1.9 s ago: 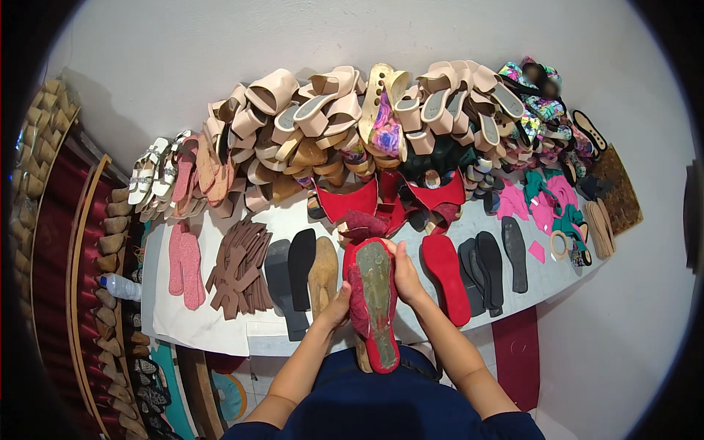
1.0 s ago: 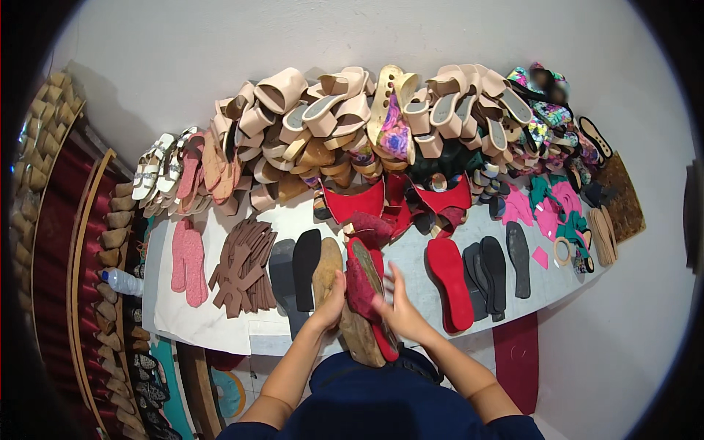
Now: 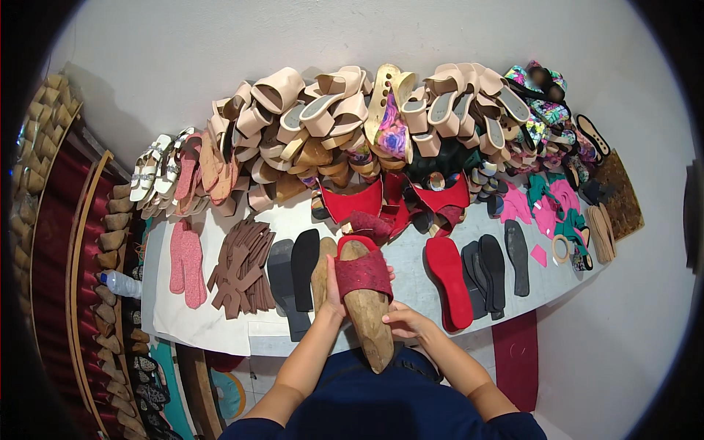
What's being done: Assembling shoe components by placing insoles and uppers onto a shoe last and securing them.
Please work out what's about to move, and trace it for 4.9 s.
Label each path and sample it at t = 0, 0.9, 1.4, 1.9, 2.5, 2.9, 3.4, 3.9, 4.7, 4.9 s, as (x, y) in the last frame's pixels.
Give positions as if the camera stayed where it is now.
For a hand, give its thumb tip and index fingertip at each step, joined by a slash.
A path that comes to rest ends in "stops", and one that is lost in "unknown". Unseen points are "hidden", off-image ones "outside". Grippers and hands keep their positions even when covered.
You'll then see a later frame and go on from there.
red slide sandal with maroon strap: (364, 280) (356, 263) (360, 277) (422, 263) (467, 247) (468, 252) (465, 262) (466, 260) stops
wooden shoe last: (367, 309) (402, 306) (405, 281) (412, 281) (423, 280) stops
left hand: (325, 253)/(384, 256) (312, 228)/(348, 223) (311, 237)/(364, 231) (380, 226)/(429, 225) (458, 231)/(457, 226) (444, 235)/(472, 228) (439, 248)/(470, 239) unknown
right hand: (382, 318)/(366, 303) (419, 334)/(411, 291) (402, 302)/(416, 270) (431, 300)/(422, 286) (476, 289)/(492, 258) (491, 274)/(504, 254) (487, 274)/(496, 258) (505, 265)/(524, 246) (507, 264)/(521, 251) (511, 262)/(520, 249)

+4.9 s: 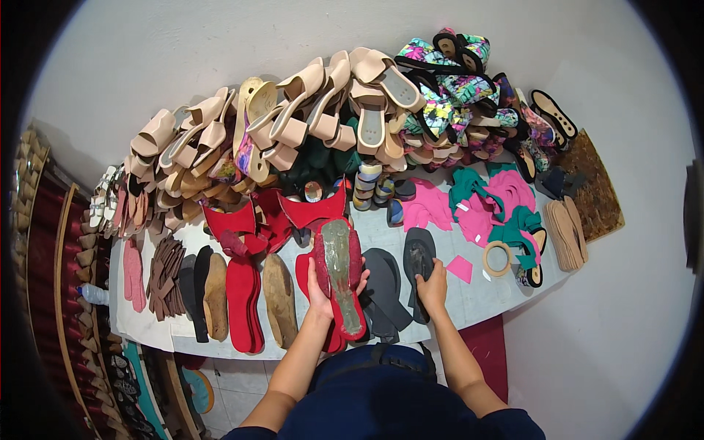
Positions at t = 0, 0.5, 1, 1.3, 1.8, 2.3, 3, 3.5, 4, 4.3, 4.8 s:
red slide sandal with maroon strap: (340, 276) (327, 276) (338, 281) (342, 285) (357, 293) (355, 298) (362, 287) (364, 275) (358, 274) stops
black rubber outsole: (385, 287) (399, 269) (399, 284) (399, 284) (399, 284) (399, 284) (399, 284) (399, 284) (403, 278) (404, 282) (399, 277)
dark grey rubber outsole: (419, 271) (426, 257) stops
left hand: (308, 258)/(350, 251) (296, 261)/(337, 250) (305, 267)/(347, 258) (311, 268)/(352, 261) (330, 276)/(363, 272) (330, 301)/(367, 292) (336, 288)/(374, 298) (351, 286)/(358, 292) (323, 271)/(369, 277) (322, 274)/(369, 281) (323, 268)/(369, 273)
right hand: (419, 275)/(433, 260) (397, 279)/(402, 258) (366, 290)/(368, 259) (368, 261)/(365, 247) (373, 250)/(379, 235) (368, 264)/(374, 248) (392, 253)/(395, 239) (372, 260)/(382, 241) (386, 260)/(407, 236) (387, 269)/(403, 244) (412, 225)/(408, 221)

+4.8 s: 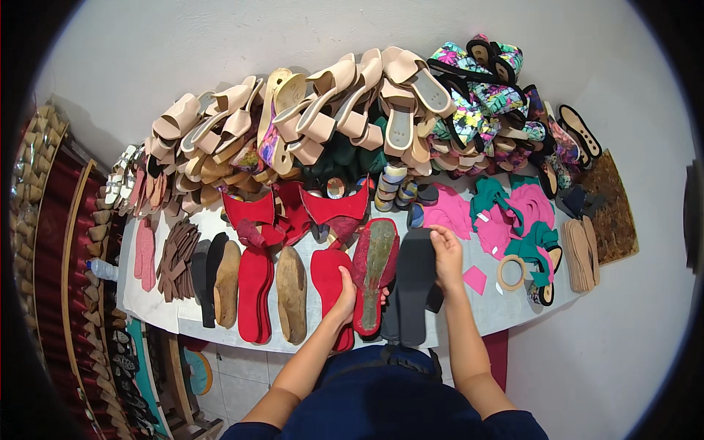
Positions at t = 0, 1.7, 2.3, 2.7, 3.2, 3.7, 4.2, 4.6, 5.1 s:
red slide sandal with maroon strap: (374, 274) (379, 281) (380, 285) (384, 282) (388, 281) (390, 270) stops
black rubber outsole: (415, 283) (391, 275) (392, 277) (399, 278) (402, 278) (401, 269) (401, 280) (403, 276) (398, 270)
left hand: (340, 265)/(384, 275) (395, 297)/(399, 290) (394, 305)/(401, 293) (397, 307)/(403, 298) (396, 309)/(403, 299) (393, 294)/(395, 279) (395, 300)/(393, 286) (388, 304)/(385, 287) (384, 308)/(384, 274)
right hand: (433, 232)/(428, 228) (417, 223)/(417, 218) (403, 216)/(405, 215) (406, 202)/(407, 220) (414, 191)/(410, 225) (422, 190)/(414, 213) (402, 208)/(399, 227) (404, 199)/(404, 230) (412, 188)/(404, 215)

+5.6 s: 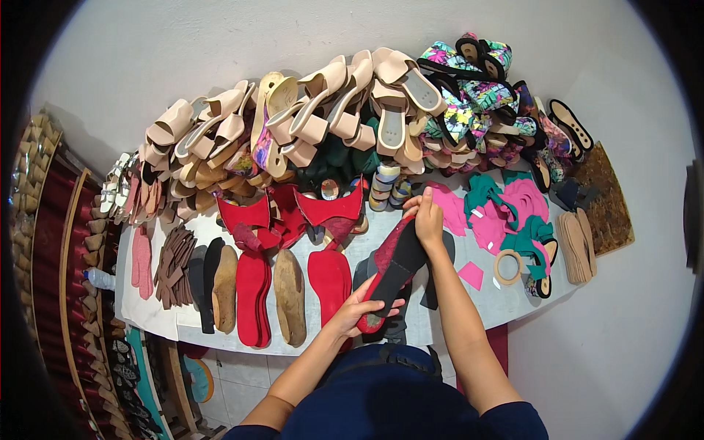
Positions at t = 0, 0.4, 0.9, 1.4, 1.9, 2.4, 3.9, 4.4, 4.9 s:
red slide sandal with maroon strap: (388, 268) (384, 263) (395, 259) (378, 280) (350, 270) (340, 267) (399, 317) (418, 311) (437, 291)
patterned block heel: (409, 214) (409, 214) (409, 214) (409, 214) (413, 215) (410, 234) (445, 319) stops
left hand: (385, 305)/(388, 274) (391, 300)/(383, 270) (387, 304)/(375, 269) (344, 267)/(388, 275) (313, 264)/(360, 268) (308, 261)/(352, 263) (368, 313)/(411, 310) (385, 311)/(427, 301) (406, 286)/(447, 286)
right hand: (430, 189)/(408, 209) (424, 217)/(411, 221) (419, 222)/(406, 222) (399, 227)/(383, 230) (415, 216)/(427, 207) (415, 239)/(414, 227) (448, 333)/(467, 304) (445, 331)/(459, 306) (460, 304)/(454, 302)

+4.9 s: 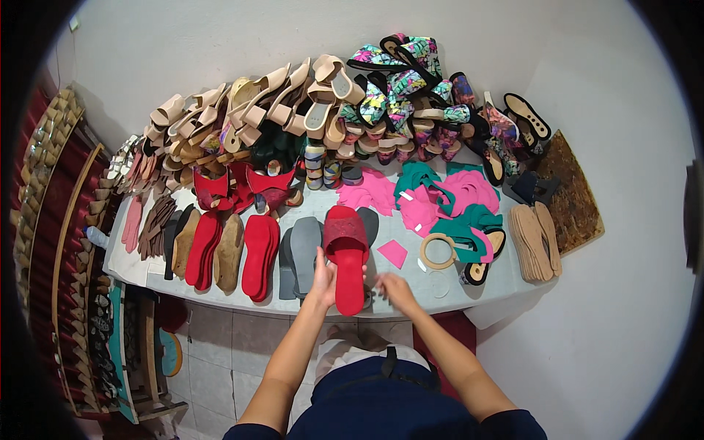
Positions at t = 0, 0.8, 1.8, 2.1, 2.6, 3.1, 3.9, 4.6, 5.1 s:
red slide sandal with maroon strap: (347, 257) (371, 261) (367, 260) (376, 255) (374, 243) (372, 255) (364, 261) stops
left hand: (316, 247)/(358, 255) (362, 282)/(365, 269) (364, 279)/(365, 268) (355, 288)/(363, 284) (360, 280)/(360, 279) (362, 286)/(359, 287) (359, 296)/(355, 292) (359, 298)/(353, 294) (358, 302)/(353, 294)
right hand: (378, 279)/(377, 280) (383, 217)/(376, 219) (381, 214)/(380, 219) (386, 209)/(385, 213) (384, 204)/(385, 200) (379, 218)/(379, 215) (368, 224)/(369, 221) (367, 227)/(368, 226) (380, 264)/(387, 252)

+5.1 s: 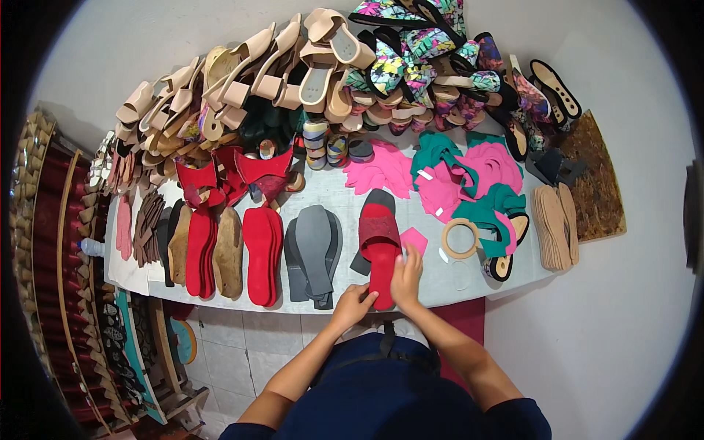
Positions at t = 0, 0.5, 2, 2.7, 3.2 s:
red slide sandal with maroon strap: (381, 252) (380, 252) (381, 251) (401, 264) (403, 264)
left hand: (376, 297)/(370, 286) (376, 301)/(370, 288) (375, 295)/(370, 289) (378, 314)/(376, 299) (375, 311)/(381, 301)
right hand: (399, 256)/(407, 241) (386, 274)/(388, 251) (397, 272)/(387, 269) (436, 219)/(406, 218) (426, 208)/(417, 206)

